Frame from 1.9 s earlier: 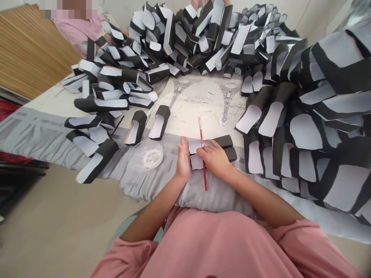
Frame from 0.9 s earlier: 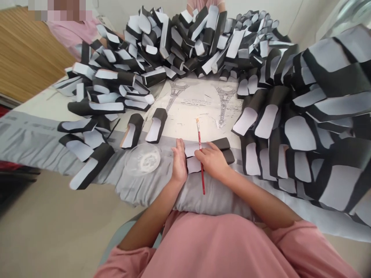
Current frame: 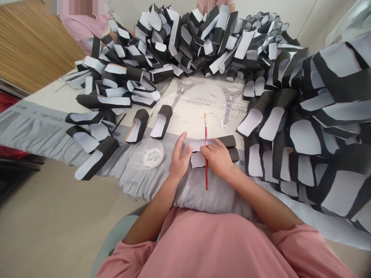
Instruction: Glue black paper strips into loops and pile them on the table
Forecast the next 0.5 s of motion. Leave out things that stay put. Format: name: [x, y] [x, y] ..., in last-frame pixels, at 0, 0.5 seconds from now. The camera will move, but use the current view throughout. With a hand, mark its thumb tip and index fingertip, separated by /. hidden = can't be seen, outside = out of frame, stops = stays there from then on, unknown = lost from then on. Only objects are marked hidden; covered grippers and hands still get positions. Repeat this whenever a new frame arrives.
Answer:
left hand: [189, 145]/[186, 132] [197, 152]/[200, 156]

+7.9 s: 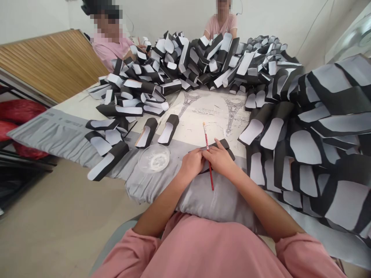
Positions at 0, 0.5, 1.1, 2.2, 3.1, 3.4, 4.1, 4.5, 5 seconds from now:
red glue brush: [209, 157] [210, 156] [209, 156] [209, 158] [207, 162] [206, 161] [185, 157] [178, 142] [191, 147]
pair of black-and-white paper loops: [213, 157] [211, 156] [211, 156] [215, 157] [214, 158] [209, 159] [210, 163] [222, 163] [360, 48]
left hand: [203, 156]/[205, 157] [195, 159]/[196, 161] [179, 152]/[181, 144] [201, 158]/[203, 162] [201, 168]/[201, 167] [209, 178]/[206, 178] [193, 169]/[186, 170] [190, 158]/[182, 156] [198, 162]/[193, 161]
right hand: [210, 155]/[205, 158] [212, 154]/[207, 158] [212, 154]/[207, 159] [210, 156]/[206, 159] [205, 161]/[205, 163] [203, 162]/[205, 164] [203, 162]/[195, 157] [215, 163]/[215, 167] [347, 58]/outside

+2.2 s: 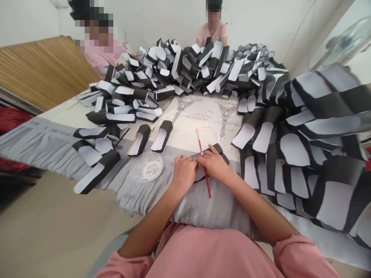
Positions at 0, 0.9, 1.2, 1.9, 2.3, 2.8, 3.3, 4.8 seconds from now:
red glue brush: [203, 164] [201, 167] [200, 167] [178, 164] [170, 150] [184, 153] [186, 155] [187, 155]
pair of black-and-white paper loops: [209, 162] [208, 163] [203, 164] [204, 168] [215, 169] [330, 62] outside hidden
left hand: [195, 164]/[197, 167] [195, 174]/[195, 173] [203, 185]/[200, 184] [187, 176]/[179, 178] [183, 165]/[175, 164] [192, 169]/[186, 167] [193, 172]/[189, 170] [193, 171]/[189, 170]
right hand: [204, 161]/[200, 165] [199, 167]/[200, 169] [198, 168]/[199, 169] [197, 167]/[189, 163] [209, 169]/[209, 173] [320, 71]/[365, 81] outside [260, 170]/[258, 177]

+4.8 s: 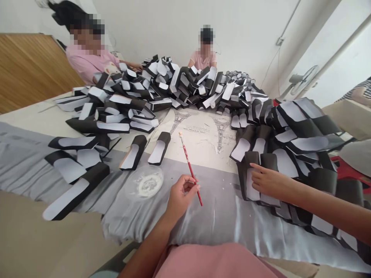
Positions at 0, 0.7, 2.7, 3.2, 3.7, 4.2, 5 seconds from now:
right hand: [258, 182]/[257, 189] [255, 183]/[253, 184] [189, 174]/[184, 171] stops

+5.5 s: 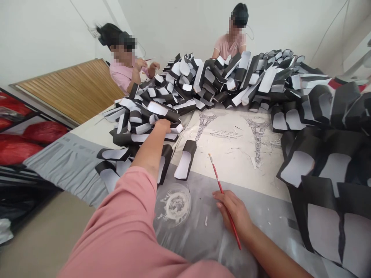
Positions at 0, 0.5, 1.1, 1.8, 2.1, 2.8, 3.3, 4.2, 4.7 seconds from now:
red glue brush: [224, 200] [225, 200] [225, 200] [268, 204] [316, 217] [262, 180] [262, 176] [289, 168] [301, 172]
black-and-white paper loop: hidden hidden [175, 118] [207, 181] [241, 194] [222, 174] [215, 166] [218, 164] [221, 165]
black-and-white paper loop: hidden hidden [179, 112] [200, 138] [232, 177] [252, 182] [255, 175] [256, 163] [262, 165]
left hand: [174, 132]/[172, 125] [174, 133]/[173, 127] [176, 124]/[175, 118] [202, 184]/[220, 173] [241, 195]/[244, 173] unknown
right hand: [219, 202]/[212, 199] [220, 202]/[212, 200] [220, 203]/[212, 200] [232, 220]/[256, 207] [246, 235]/[289, 238] [253, 194]/[248, 188] [245, 186]/[248, 176] [253, 186]/[260, 177] [256, 188]/[269, 182]

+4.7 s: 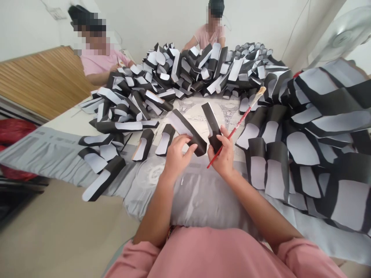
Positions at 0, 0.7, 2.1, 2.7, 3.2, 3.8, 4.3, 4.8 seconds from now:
red glue brush: [236, 128] [223, 136] [237, 130] [235, 125] [212, 136] [219, 134] [218, 141] [221, 138]
black-and-white paper loop: [187, 132] [190, 159] [208, 166] [186, 153] [188, 149] [188, 151] [187, 150] [193, 150]
black-and-white paper loop: [213, 127] [208, 141] [213, 153] [195, 137] [191, 142] [197, 139] [204, 143] [203, 140]
left hand: [194, 144]/[192, 145] [200, 161]/[196, 165] [199, 161]/[204, 159] [189, 142]/[196, 145] [195, 145]/[193, 149] [199, 157]/[195, 156] [194, 166]/[194, 167] [197, 166]/[197, 165]
right hand: [212, 146]/[215, 137] [214, 144]/[214, 135] [232, 137]/[224, 131] [220, 159]/[218, 144] [197, 164]/[199, 158] [215, 147]/[209, 142] [218, 149]/[212, 143] [217, 146]/[213, 140]

